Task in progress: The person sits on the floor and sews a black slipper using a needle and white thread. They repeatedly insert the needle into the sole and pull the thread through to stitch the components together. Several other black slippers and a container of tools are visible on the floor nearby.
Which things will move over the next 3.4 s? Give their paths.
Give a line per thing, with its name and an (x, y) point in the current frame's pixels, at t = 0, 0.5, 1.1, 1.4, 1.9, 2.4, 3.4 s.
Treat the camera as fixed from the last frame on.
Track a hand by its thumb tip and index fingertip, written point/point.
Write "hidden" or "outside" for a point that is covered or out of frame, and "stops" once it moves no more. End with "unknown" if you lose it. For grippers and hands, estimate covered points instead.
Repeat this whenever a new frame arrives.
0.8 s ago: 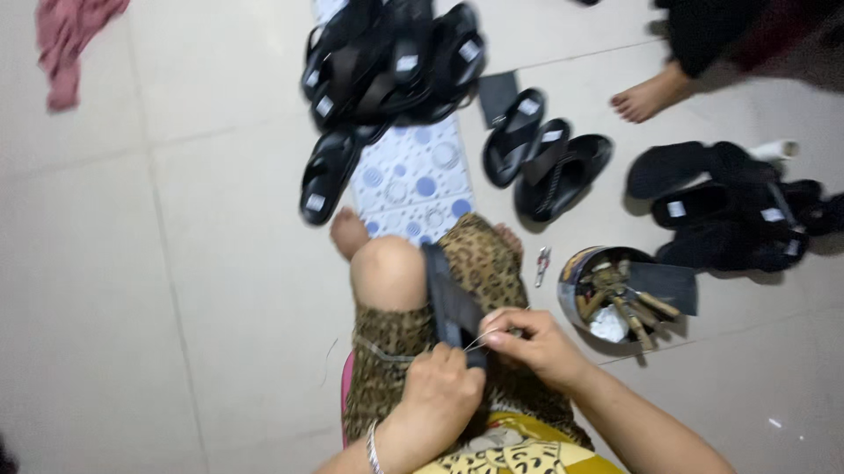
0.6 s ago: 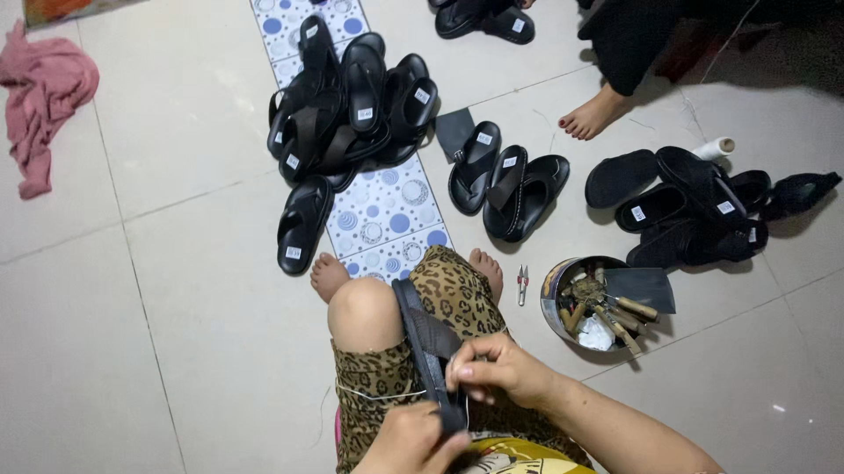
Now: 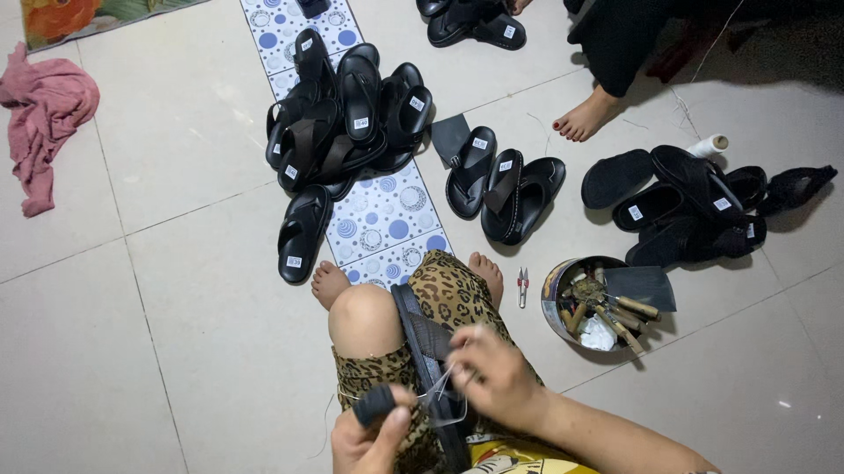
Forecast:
white thread: (438, 388) (521, 344) (460, 388) (456, 406) (404, 396) (432, 388) (418, 411)
left hand: (409, 416)/(411, 409) (454, 414)/(425, 377) (424, 418)/(438, 428) (381, 364)/(384, 377) (293, 348)/(314, 352) (365, 392)/(351, 365) (399, 426)/(400, 417)
right hand: (456, 371)/(454, 369) (647, 257)/(642, 260) (594, 315)/(589, 304) (490, 426)/(487, 421) (457, 379)/(466, 403) (510, 369)/(484, 344) (454, 391)/(446, 379)

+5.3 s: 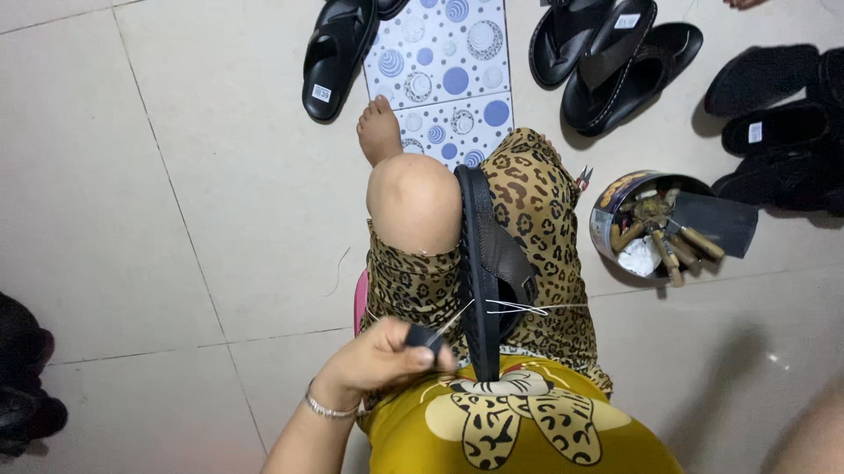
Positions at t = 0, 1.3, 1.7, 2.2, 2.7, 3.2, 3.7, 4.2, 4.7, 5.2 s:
white thread: (508, 307) (492, 305) (457, 298) (466, 306) (505, 303) (433, 293) (473, 307) (507, 294) (486, 301) (483, 300)
sewing awl needle: hidden hidden hidden (486, 297) (571, 297) (550, 288) hidden hidden hidden (647, 216)
left hand: (433, 365)/(454, 369) (474, 342)/(456, 256) (489, 335)/(458, 254) (458, 311)/(462, 292) (425, 325)/(427, 319) (488, 328)/(489, 343) (418, 345)/(430, 343) (430, 380)/(450, 390) (340, 160)/(369, 141) (263, 213)/(248, 220)
right hand: (787, 214)/(781, 209) (548, 322)/(509, 299) (503, 320)/(507, 301) (502, 313)/(495, 291) (557, 323)/(540, 291) (530, 312)/(539, 326) (503, 290)/(498, 277) (814, 199)/(816, 191) (549, 361)/(536, 359) (634, 226)/(642, 178)

